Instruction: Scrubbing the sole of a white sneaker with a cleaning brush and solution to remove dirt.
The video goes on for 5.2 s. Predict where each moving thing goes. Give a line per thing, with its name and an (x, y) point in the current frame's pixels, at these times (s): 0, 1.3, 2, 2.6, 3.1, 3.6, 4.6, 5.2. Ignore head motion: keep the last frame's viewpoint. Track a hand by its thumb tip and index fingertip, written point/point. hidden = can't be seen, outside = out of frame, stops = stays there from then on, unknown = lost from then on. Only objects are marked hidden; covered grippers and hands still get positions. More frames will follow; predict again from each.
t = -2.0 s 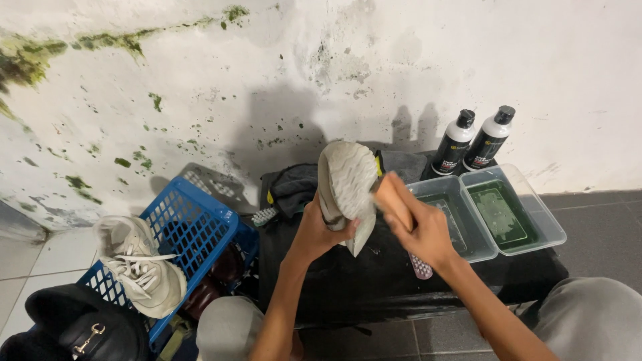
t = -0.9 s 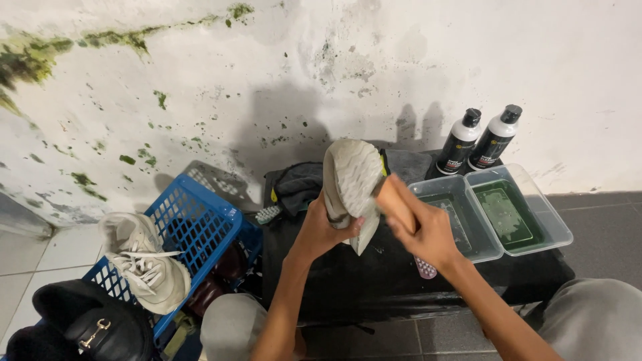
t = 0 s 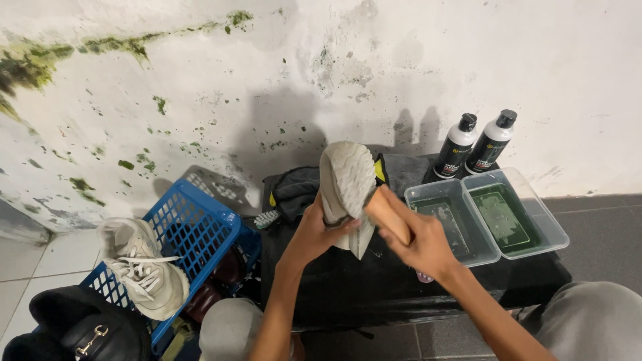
wooden scrub brush: (387, 215) (386, 223) (381, 221) (390, 206) (378, 227) (391, 208) (381, 218) (381, 219)
left hand: (358, 224)/(335, 174) (347, 220)/(334, 178) (345, 221)/(332, 179) (348, 217)/(333, 177) (343, 213)/(330, 175) stops
right hand: (383, 232)/(384, 188) (384, 242)/(380, 206) (376, 244)/(374, 200) (389, 218)/(390, 179) (373, 245)/(368, 205) (389, 221)/(390, 182) (380, 235)/(379, 204) (376, 238)/(371, 204)

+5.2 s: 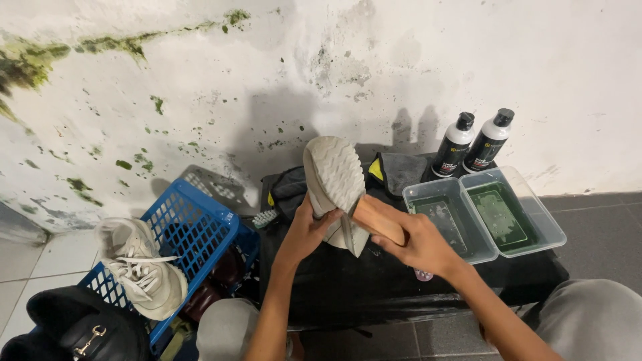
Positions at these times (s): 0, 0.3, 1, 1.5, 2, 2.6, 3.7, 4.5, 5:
white sneaker with ridged sole: (336, 191) (335, 190) (335, 189) (336, 190) (334, 191) (328, 187) (324, 187) stops
wooden scrub brush: (378, 220) (376, 221) (378, 222) (386, 208) (377, 224) (379, 218) (387, 209) (382, 217) (379, 224)
left hand: (341, 214)/(324, 176) (341, 214)/(324, 175) (340, 214)/(323, 177) (342, 215)/(323, 177) (342, 215)/(324, 177) (331, 206)/(309, 173) (323, 202)/(296, 174) stops
right hand: (373, 238)/(368, 204) (371, 239)/(368, 199) (374, 241)/(366, 200) (384, 222)/(384, 192) (365, 244)/(377, 241) (377, 238)/(375, 196) (384, 226)/(383, 184) (378, 235)/(372, 204) (374, 247)/(373, 224)

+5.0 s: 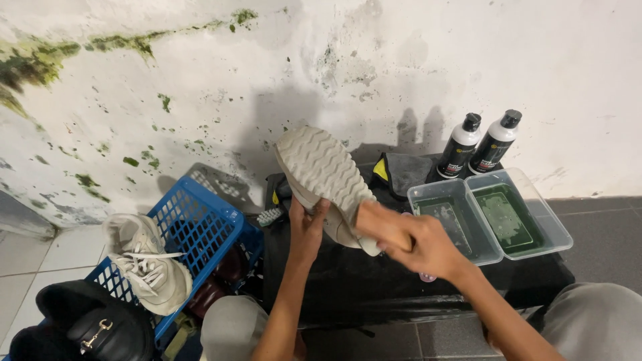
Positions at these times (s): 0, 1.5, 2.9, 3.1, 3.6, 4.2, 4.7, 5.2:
white sneaker with ridged sole: (326, 186) (321, 183) (317, 184) (314, 184) (316, 184) (307, 186) stops
wooden scrub brush: (383, 226) (391, 208) (392, 208) (381, 230) (383, 227) (383, 234) (377, 227) (372, 246)
left hand: (328, 202)/(301, 174) (321, 200)/(292, 174) (312, 198)/(284, 175) (314, 197)/(286, 173) (317, 198)/(288, 175) (294, 191)/(271, 180) (289, 190)/(268, 179) (294, 192)/(270, 179)
right hand: (378, 248)/(378, 226) (385, 224)/(387, 193) (388, 224)/(386, 186) (378, 252)/(374, 229) (380, 249)/(384, 229) (378, 254)/(370, 216) (376, 246)/(368, 207) (367, 266)/(357, 227)

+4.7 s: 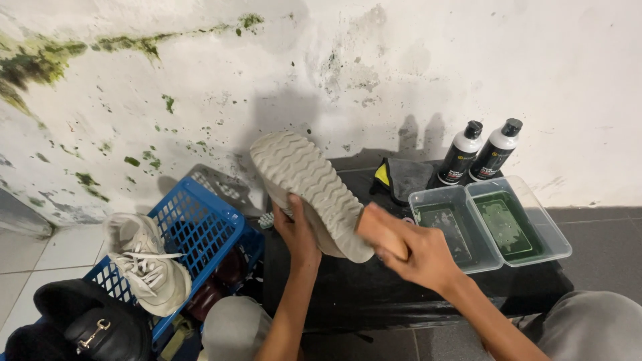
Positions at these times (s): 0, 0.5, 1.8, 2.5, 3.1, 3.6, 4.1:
wooden scrub brush: (382, 232) (376, 250) (384, 229) (381, 237) (385, 227) (374, 253) (386, 228)
left hand: (295, 192)/(274, 180) (300, 194)/(276, 181) (283, 195)/(261, 189) (296, 197)/(273, 186) (299, 196)/(279, 183) (295, 204)/(285, 187) (299, 196)/(272, 184)
right hand: (381, 250)/(373, 211) (371, 269)/(362, 230) (375, 249)/(381, 221) (376, 254)/(375, 214) (382, 241)/(379, 202) (373, 269)/(363, 227) (385, 242)/(381, 203)

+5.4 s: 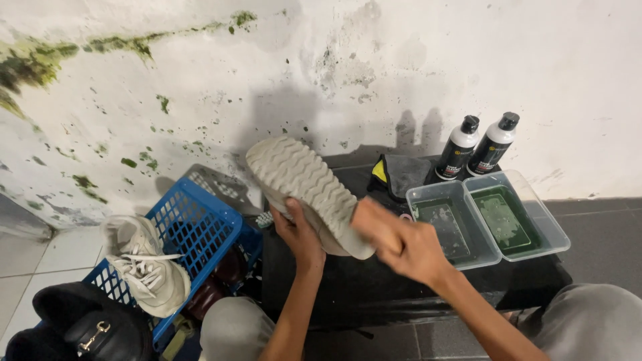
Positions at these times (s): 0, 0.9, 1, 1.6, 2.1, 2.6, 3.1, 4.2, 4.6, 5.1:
white sneaker with ridged sole: (308, 196) (324, 195) (332, 193) (364, 200) (367, 204) (375, 209) (383, 206) stops
wooden scrub brush: (377, 226) (390, 219) (401, 204) (424, 172) (412, 179) (425, 177) (422, 161) (434, 164) (425, 165) (435, 160)
left hand: (291, 195)/(271, 184) (305, 188)/(285, 179) (318, 192)/(298, 173) (366, 219)/(361, 200) (385, 229)/(363, 196) (388, 234)/(373, 209) (388, 239)/(378, 211) stops
right hand: (373, 250)/(375, 224) (385, 238)/(381, 198) (398, 224)/(400, 178) (412, 194)/(415, 146) (409, 211)/(389, 170) (421, 211)/(396, 165) (412, 182)/(405, 145) (423, 188)/(415, 147) (419, 186)/(403, 147) (430, 187)/(417, 142)

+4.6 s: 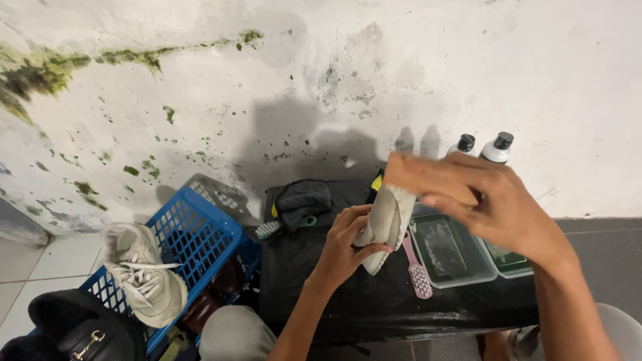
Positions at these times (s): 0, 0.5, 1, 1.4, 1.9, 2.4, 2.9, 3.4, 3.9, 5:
white sneaker with ridged sole: (387, 220) (388, 219) (383, 221) (380, 218) (376, 220) (377, 219) (379, 219) (376, 220) (372, 219) (371, 216)
wooden scrub brush: (430, 180) (440, 175) (438, 190) (427, 176) (425, 193) (421, 180) (427, 174) (425, 185) (424, 197) (425, 181)
left hand: (391, 251)/(383, 223) (391, 251)/(382, 224) (390, 249)/(381, 219) (387, 245)/(375, 218) (386, 244)/(373, 220) (386, 244)/(372, 218) (386, 244)/(374, 220) (384, 243)/(371, 219) stops
right hand: (423, 200)/(408, 162) (434, 202)/(422, 158) (435, 221)/(415, 177) (423, 200)/(417, 160) (421, 228)/(405, 172) (416, 208)/(410, 160) (421, 199)/(417, 146) (422, 215)/(409, 163) (426, 234)/(407, 178) (417, 204)/(407, 160)

